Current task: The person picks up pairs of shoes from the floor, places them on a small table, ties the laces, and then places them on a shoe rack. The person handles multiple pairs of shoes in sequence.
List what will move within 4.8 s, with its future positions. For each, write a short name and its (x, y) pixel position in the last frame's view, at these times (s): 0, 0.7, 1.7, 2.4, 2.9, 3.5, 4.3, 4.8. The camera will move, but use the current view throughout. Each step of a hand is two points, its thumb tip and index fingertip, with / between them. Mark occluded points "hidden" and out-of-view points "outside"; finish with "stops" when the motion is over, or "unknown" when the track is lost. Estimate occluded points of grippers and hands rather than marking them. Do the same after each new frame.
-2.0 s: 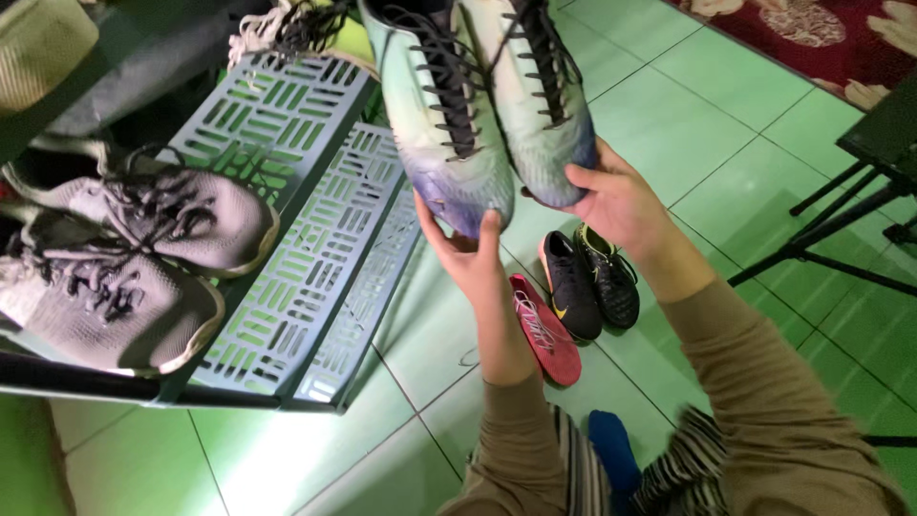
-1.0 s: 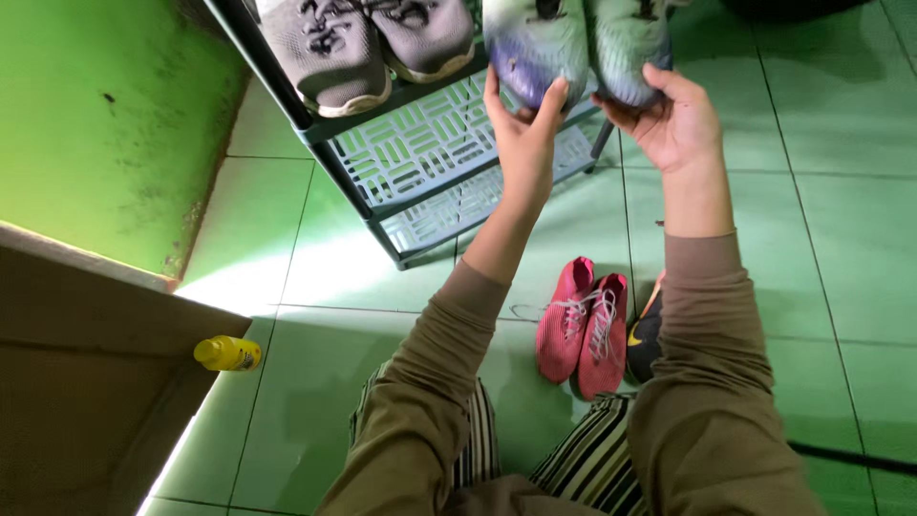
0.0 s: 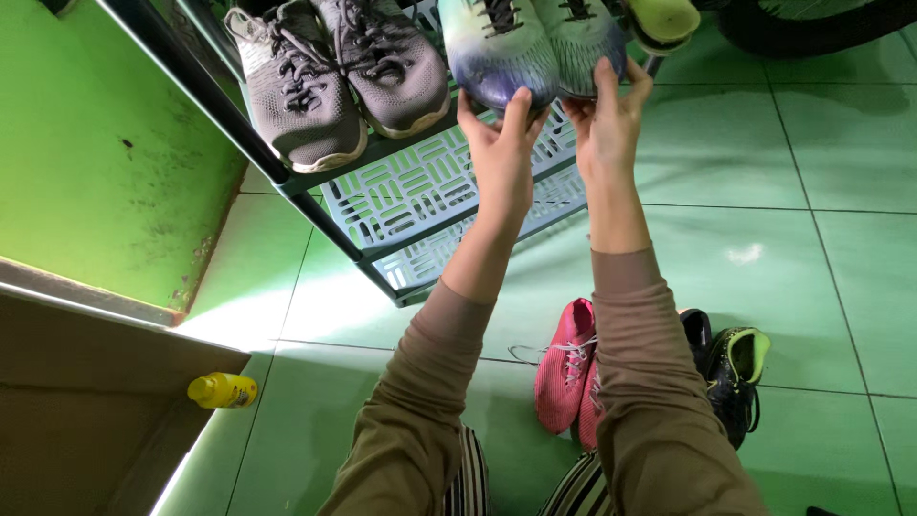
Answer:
white and purple soccer shoe: (496, 34) (478, 20) (465, 48) stops
white and purple soccer shoe: (585, 29) (566, 17) (575, 27) (574, 41) (577, 37) (579, 63) hidden hidden
left hand: (520, 95)/(468, 79) (496, 79)/(477, 91) (499, 235)/(477, 221) (498, 234)/(476, 219) (500, 235)/(480, 219) (523, 286)/(493, 245) (645, 355)/(630, 294) (626, 327)/(601, 269)
right hand: (607, 63)/(620, 57) (582, 59)/(611, 26) (594, 54)/(592, 54) (589, 78)/(589, 58) (593, 67)/(583, 63) (595, 161)/(622, 130) (699, 384)/(729, 382) (625, 355)/(629, 359)

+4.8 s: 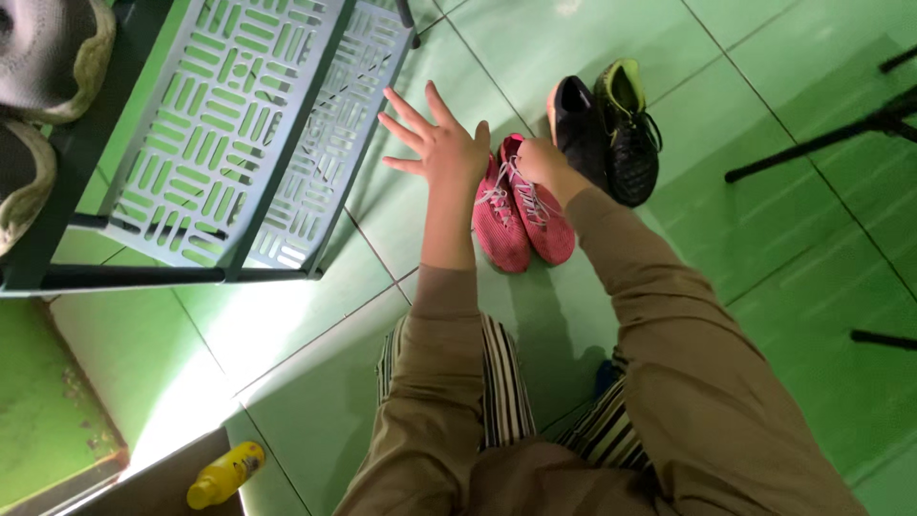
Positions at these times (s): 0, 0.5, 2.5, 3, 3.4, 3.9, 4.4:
pink striped shoe: (497, 218) (497, 218) outside outside outside outside outside
pink striped shoe: (542, 212) (550, 189) hidden hidden hidden outside outside
left hand: (486, 127)/(425, 83) (486, 138)/(431, 92) outside outside outside outside outside
right hand: (517, 156)/(523, 157) (491, 165)/(511, 169) unknown

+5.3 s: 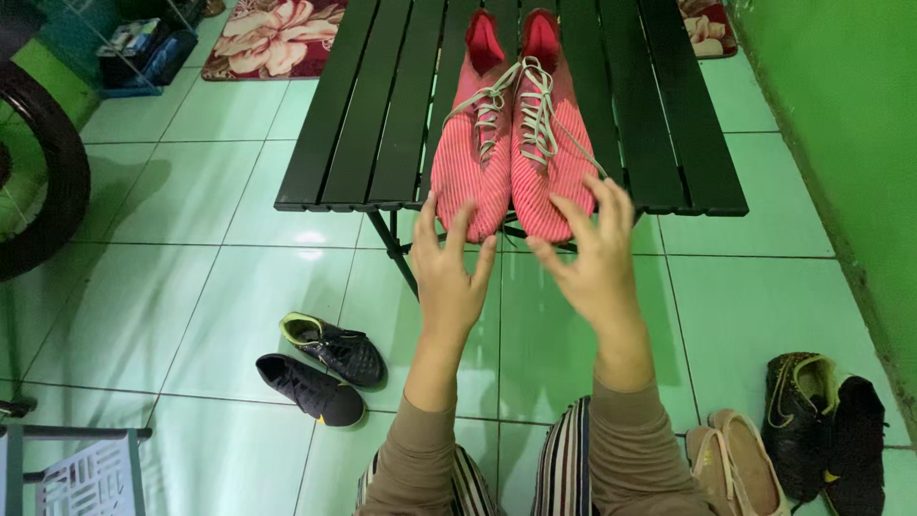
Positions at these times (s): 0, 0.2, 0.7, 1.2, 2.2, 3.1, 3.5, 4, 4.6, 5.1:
pink striped shoe: (477, 132) (477, 132) (477, 132) (477, 132) (477, 132) (478, 132) (480, 130) (461, 126) (447, 128) (442, 124)
pink striped shoe: (549, 132) (549, 132) (549, 132) (549, 132) (549, 132) (551, 132) (554, 131) (541, 127) (529, 124) (528, 114)
left hand: (490, 237)/(459, 197) (493, 242)/(476, 207) (495, 242)/(476, 207) (492, 239)/(470, 199) (482, 229)/(439, 194) (478, 226)/(439, 192) (480, 230)/(444, 192) (468, 237)/(427, 185) (461, 242)/(417, 192) (460, 244)/(412, 196)
right hand: (534, 235)/(559, 195) (527, 240)/(551, 199) (526, 237)/(551, 196) (536, 230)/(555, 197) (573, 210)/(612, 178) (571, 211)/(607, 177) (570, 217)/(605, 176) (540, 224)/(588, 170) (531, 224)/(576, 169) (529, 223)/(566, 169)

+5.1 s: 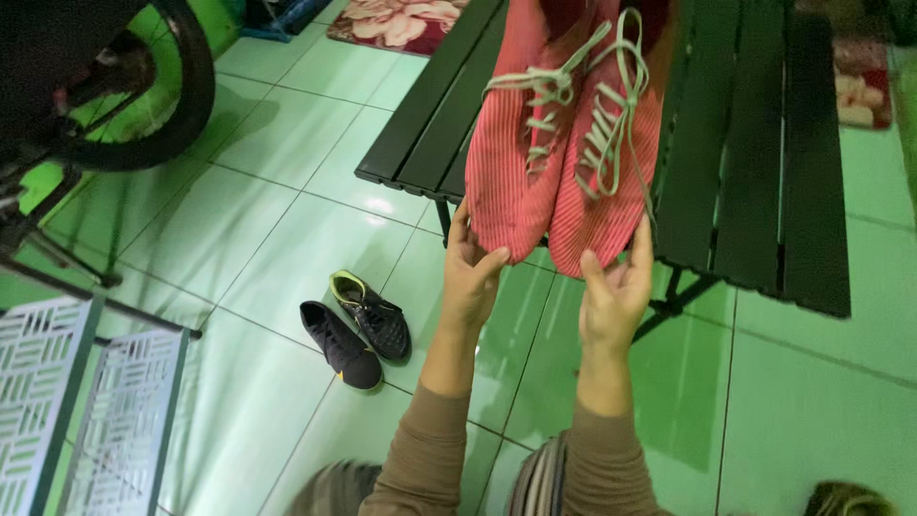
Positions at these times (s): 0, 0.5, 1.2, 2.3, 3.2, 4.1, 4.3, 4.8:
pink striped shoe: (523, 129) (412, 166) (239, 256) outside outside outside outside outside
pink striped shoe: (613, 140) (497, 154) (331, 223) (142, 288) (1, 423) outside outside outside
left hand: (507, 249)/(476, 191) (434, 279)/(382, 233) (317, 356)/(247, 324) (182, 387)/(112, 384) (83, 476)/(27, 515) outside outside outside
right hand: (583, 249)/(639, 206) (510, 252)/(540, 193) (386, 304)/(393, 242) (251, 319)/(228, 282) (100, 398)/(58, 381) (78, 444)/(56, 419) (78, 448)/(45, 424) (73, 450)/(44, 425)

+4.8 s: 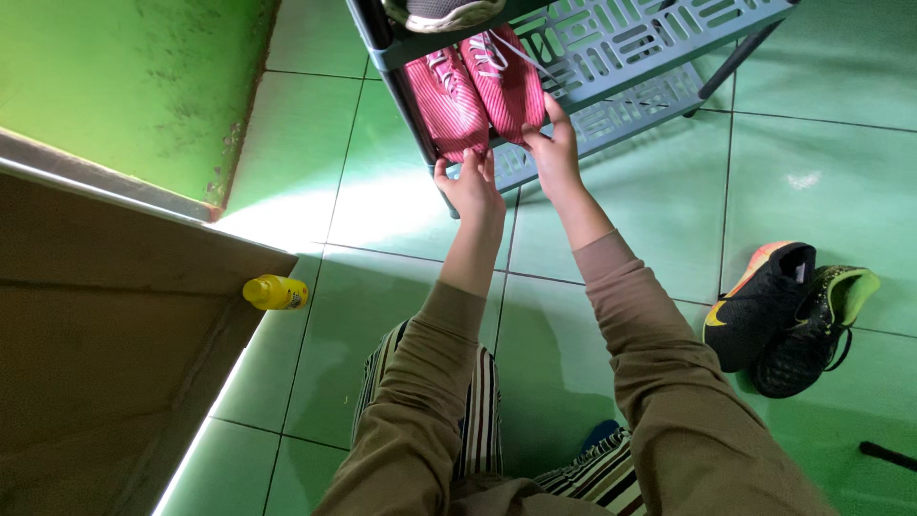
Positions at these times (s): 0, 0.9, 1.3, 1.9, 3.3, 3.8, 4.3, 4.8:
pink striped shoe: (446, 100) (414, 114) (414, 114) (414, 114) hidden hidden hidden hidden
pink striped shoe: (507, 83) (482, 99) (482, 99) (482, 99) (482, 99) (482, 99) hidden hidden
black shoe with yellow swoosh: (759, 304) (759, 304) (759, 304) (752, 311) outside outside outside outside
left hand: (468, 151)/(445, 154) (617, 221)/(615, 220) (644, 244)/(643, 243) (657, 264)/(658, 263) (700, 313)/(691, 291) (699, 391)/(701, 365) outside outside
right hand: (523, 126)/(536, 91) (765, 262)/(801, 269) (697, 352)/(699, 349) (719, 343)/(714, 345) outside outside outside outside

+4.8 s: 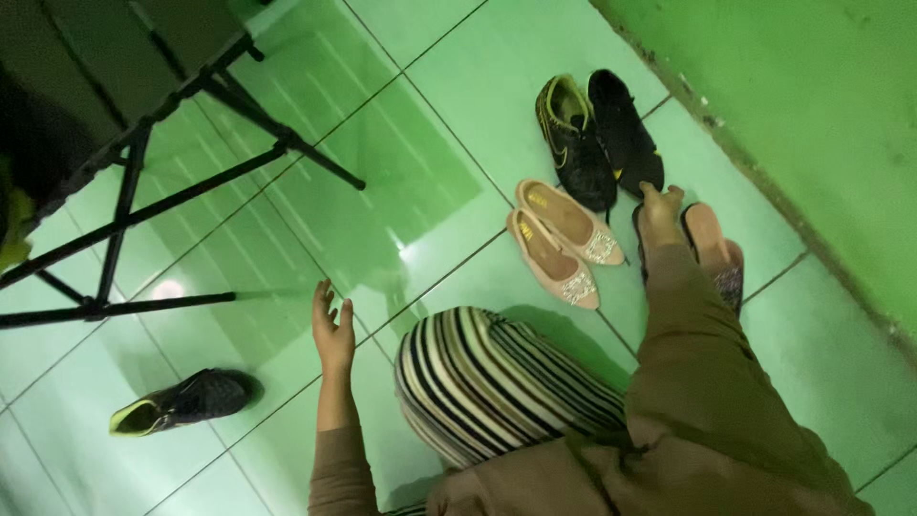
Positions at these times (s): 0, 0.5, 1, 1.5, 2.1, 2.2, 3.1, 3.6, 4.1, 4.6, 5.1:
black shoe with yellow swoosh: (625, 133) (622, 139) outside outside outside outside outside stops
left hand: (348, 301)/(323, 281) (378, 303)/(369, 283) (254, 420)/(259, 355) outside outside outside outside outside outside outside outside
right hand: (646, 179)/(652, 182) (643, 156)/(634, 160) (519, 43)/(500, 17) (17, 141)/(49, 120) (66, 161)/(134, 90) (98, 183)/(144, 95) (121, 172)/(106, 93) (100, 164)/(74, 76) (20, 145)/outside (30, 137)/outside outside

